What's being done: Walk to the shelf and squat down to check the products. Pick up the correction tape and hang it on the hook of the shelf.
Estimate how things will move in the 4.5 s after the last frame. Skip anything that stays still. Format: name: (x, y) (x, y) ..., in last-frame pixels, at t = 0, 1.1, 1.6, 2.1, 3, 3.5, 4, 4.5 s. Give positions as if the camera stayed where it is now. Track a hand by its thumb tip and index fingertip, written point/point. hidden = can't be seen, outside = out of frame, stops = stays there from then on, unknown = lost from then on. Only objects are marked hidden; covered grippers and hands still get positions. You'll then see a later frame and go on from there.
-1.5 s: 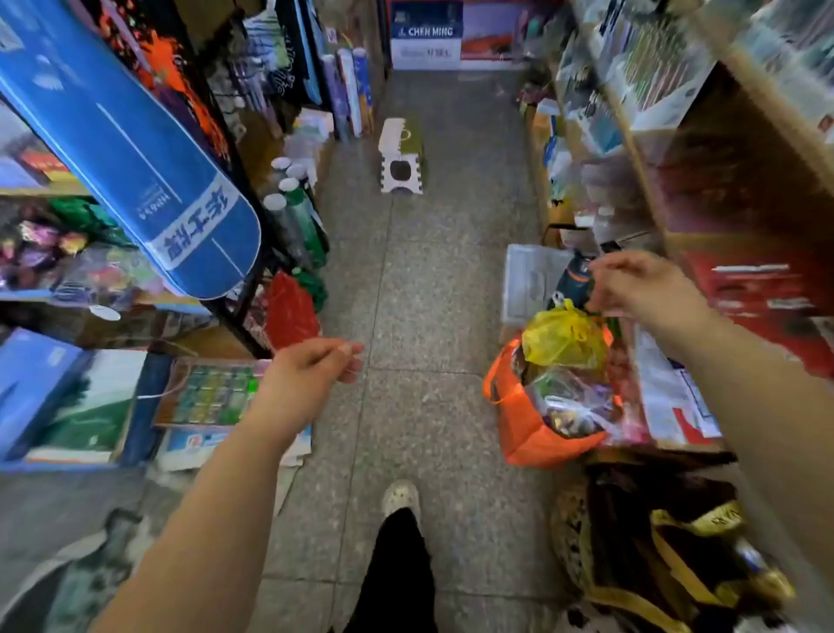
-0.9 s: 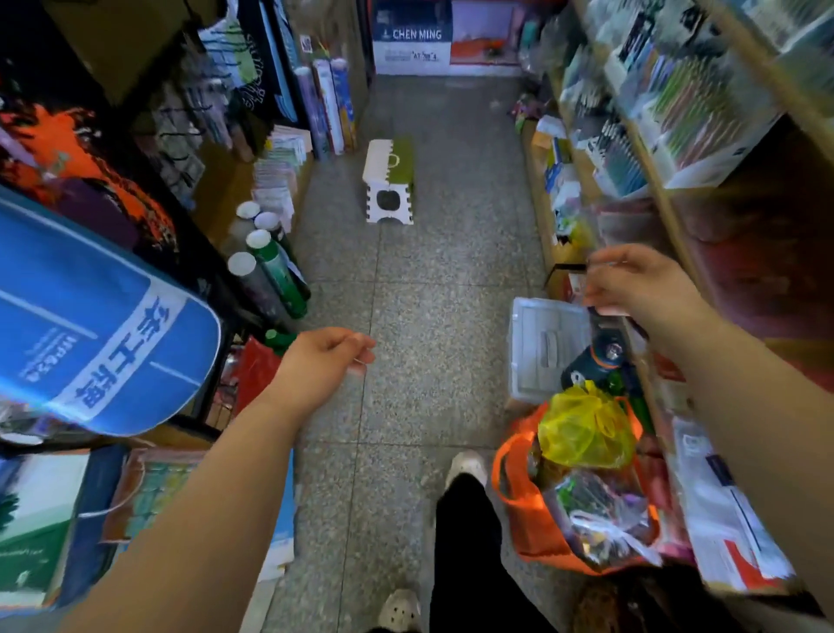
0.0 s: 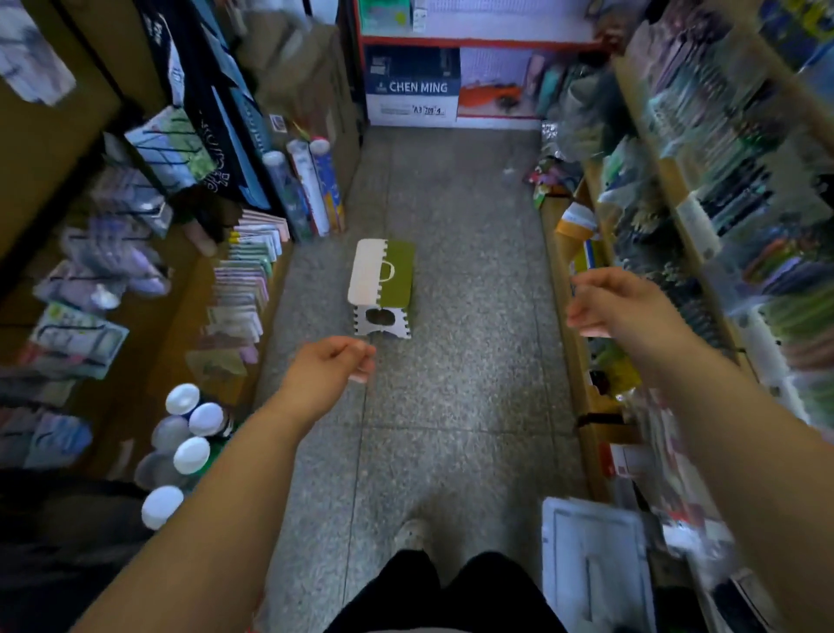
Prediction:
left hand: (360, 339)/(377, 350) (226, 116)/(237, 122) (116, 112)/(124, 111) (34, 166)/(45, 149) (212, 335)/(219, 326) (233, 317)/(243, 307) (245, 291)/(261, 284) (237, 321)/(244, 310)
right hand: (568, 284)/(569, 283) (286, 28)/(279, 31) (163, 49)/(154, 55) (45, 126)/(43, 134) (194, 321)/(194, 327) (200, 299)/(201, 299) (227, 265)/(229, 269) (222, 288)/(220, 295)

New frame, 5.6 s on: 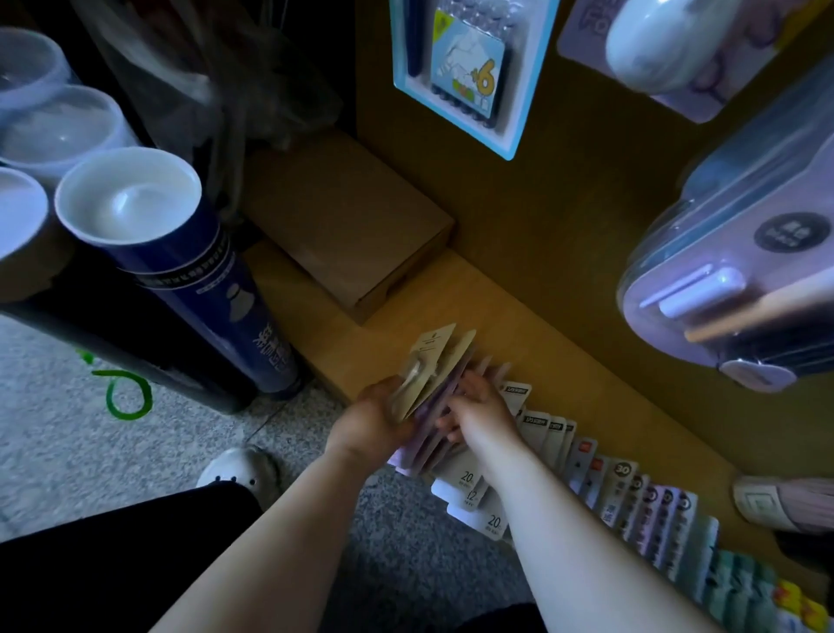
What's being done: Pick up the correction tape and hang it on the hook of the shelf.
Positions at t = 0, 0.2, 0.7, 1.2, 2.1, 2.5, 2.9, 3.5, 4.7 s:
cream correction tape pack: (420, 369) (418, 374) (404, 376) (396, 384) (425, 430) hidden hidden hidden hidden
cream correction tape pack: (446, 365) (447, 368) (433, 348) (430, 346) (480, 332) hidden hidden hidden hidden
pink pack with purple correction tape: (433, 411) (436, 400) (447, 356) (412, 460) (448, 545) outside hidden hidden hidden
left hand: (413, 414)/(399, 368) (428, 417)/(401, 373) (406, 398)/(403, 397) (407, 431)/(386, 424) (455, 482)/(453, 413) unknown
right hand: (452, 404)/(450, 374) (444, 384)/(450, 373) (417, 375)/(424, 383) (410, 393)/(422, 375) (448, 425)/(441, 412) unknown

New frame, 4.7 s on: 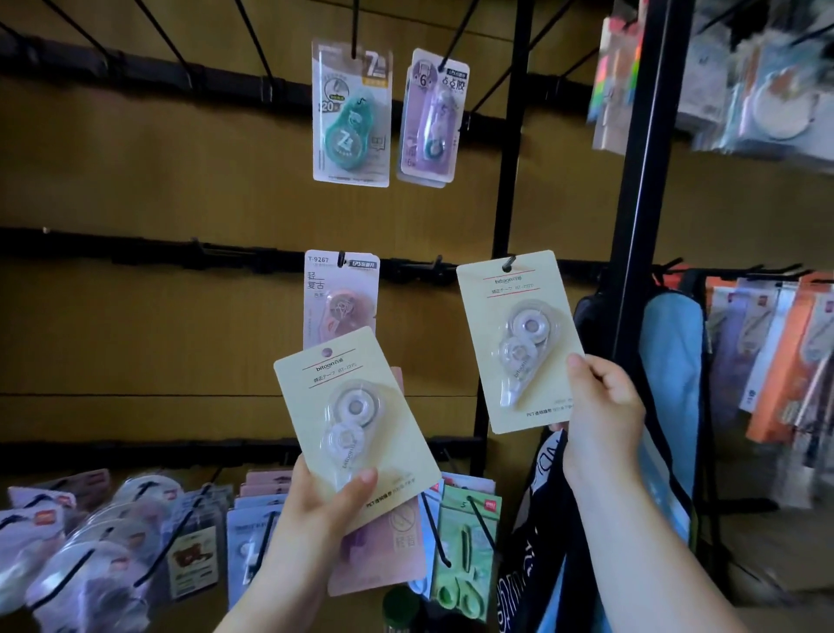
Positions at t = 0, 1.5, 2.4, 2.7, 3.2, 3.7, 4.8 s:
cream correction tape pack: (524, 342) (443, 329) (443, 329) (443, 329) hidden hidden hidden
cream correction tape pack: (356, 424) (396, 400) (522, 336) (505, 338) (481, 296) stops
pink pack with purple correction tape: (380, 538) (352, 501) (359, 476) (360, 473) (352, 464) (418, 371) (412, 335)
left hand: (374, 470)/(357, 425) (375, 522)/(352, 443) (366, 508)/(333, 426) (368, 503)/(335, 426) (369, 498)/(335, 419) (421, 413)/(400, 360) (398, 360)/(403, 390)
right hand: (571, 354)/(568, 357) (442, 418)/(444, 436) (567, 360)/(566, 369) (551, 357)/(547, 363) (500, 370)/(527, 353) (454, 322)/(434, 346) (443, 301)/(445, 330)

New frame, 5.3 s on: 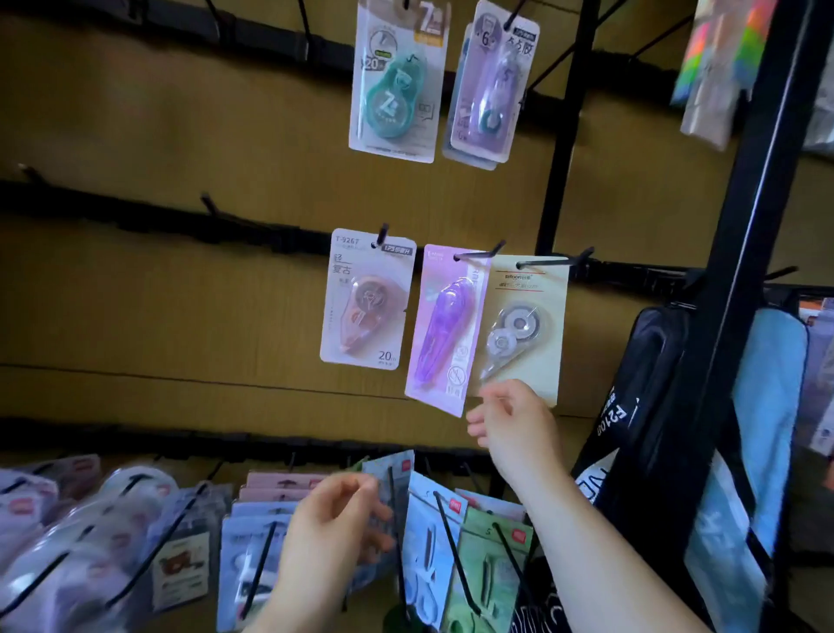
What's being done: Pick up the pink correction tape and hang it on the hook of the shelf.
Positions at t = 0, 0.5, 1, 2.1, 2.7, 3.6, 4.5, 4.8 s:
pink pack with purple correction tape: hidden outside outside outside outside outside (315, 446) (450, 380)
pink pack with purple correction tape: hidden outside outside outside outside outside (82, 431) (188, 443)
white 20m correction tape pack: hidden hidden outside outside outside outside (203, 397) (280, 412)
left hand: (370, 471)/(385, 488) outside outside outside outside outside (139, 453)/(152, 437) (221, 465)/(236, 468)
right hand: (489, 393)/(471, 398) outside outside outside outside outside (348, 484)/(343, 513) (459, 432)/(451, 454)

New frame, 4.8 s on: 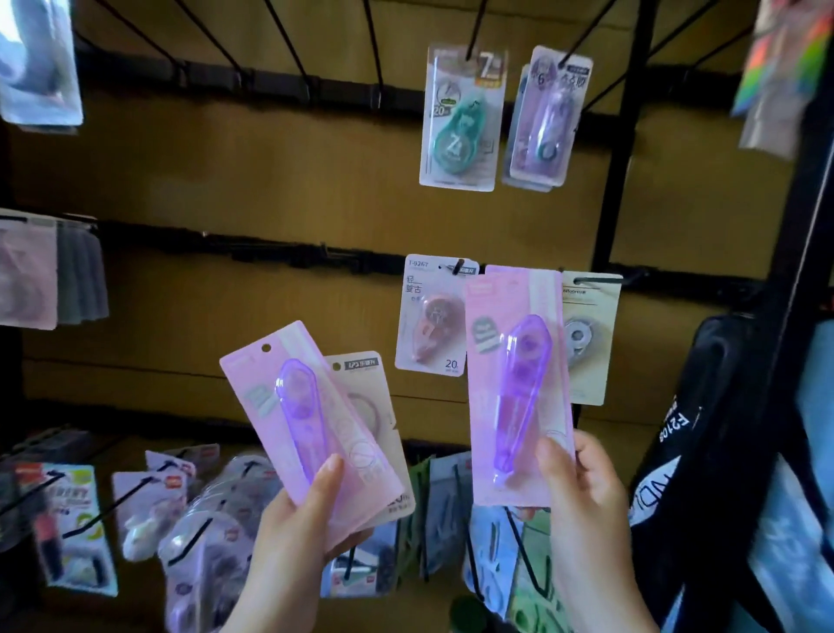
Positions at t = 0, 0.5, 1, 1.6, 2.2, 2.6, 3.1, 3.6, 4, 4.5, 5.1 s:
pink pack with purple correction tape: (519, 388) (568, 371) (570, 367) (557, 366) (558, 373) (523, 344) (497, 340) stops
pink pack with purple correction tape: (310, 433) (344, 437) (352, 438) (350, 436) (355, 437) (348, 436) (370, 439) (392, 441) (510, 379) (564, 368) (567, 372)
white 20m correction tape pack: (373, 411) (403, 421) (409, 426) (406, 426) (411, 429) (404, 432) (423, 417) (444, 392) (402, 453) (405, 454) (396, 451)
left hand: (335, 452)/(343, 455) (378, 467)/(380, 464) (381, 480)/(385, 470) (392, 470)/(382, 450) (384, 484)/(387, 459) (377, 480)/(376, 462) (388, 480)/(388, 468) (418, 490)/(403, 468) (386, 461)/(398, 457) (386, 452)/(394, 453) (381, 451)/(389, 451)
right hand: (526, 431)/(520, 449) (581, 421)/(570, 425) (581, 413)/(573, 411) (569, 412)/(563, 410) (576, 411)/(568, 405) (545, 376)/(536, 379) (427, 426)/(427, 427) (410, 425)/(421, 429) (533, 373)/(544, 378) (589, 356)/(593, 357) (594, 351)/(594, 356)

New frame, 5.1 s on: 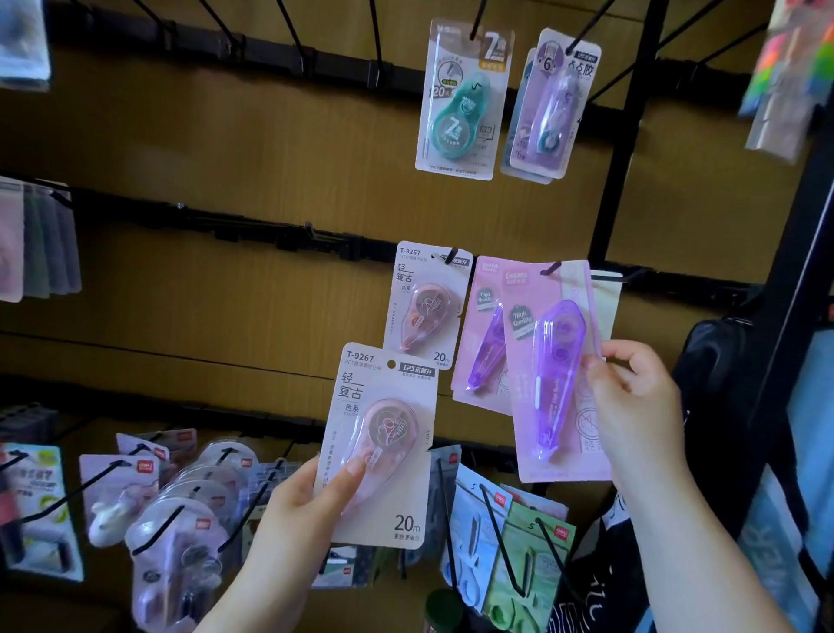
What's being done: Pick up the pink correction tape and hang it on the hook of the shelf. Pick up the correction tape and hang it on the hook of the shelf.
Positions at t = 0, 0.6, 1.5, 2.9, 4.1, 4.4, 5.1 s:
pink pack with purple correction tape: (558, 371) (511, 321) (511, 321) (511, 321) (511, 321) (511, 321) hidden
white 20m correction tape pack: (378, 445) (366, 433) (444, 334) (455, 347) (424, 309) (424, 309) hidden
left hand: (362, 445)/(370, 445) (348, 450)/(362, 437) (427, 395)/(392, 326) (443, 388)/(434, 380) (405, 424)/(412, 448) outside outside
right hand: (587, 351)/(587, 355) (535, 349)/(539, 334) (490, 288)/(482, 297) (482, 299)/(476, 309) (443, 343)/(438, 364) (378, 554)/(378, 587) outside

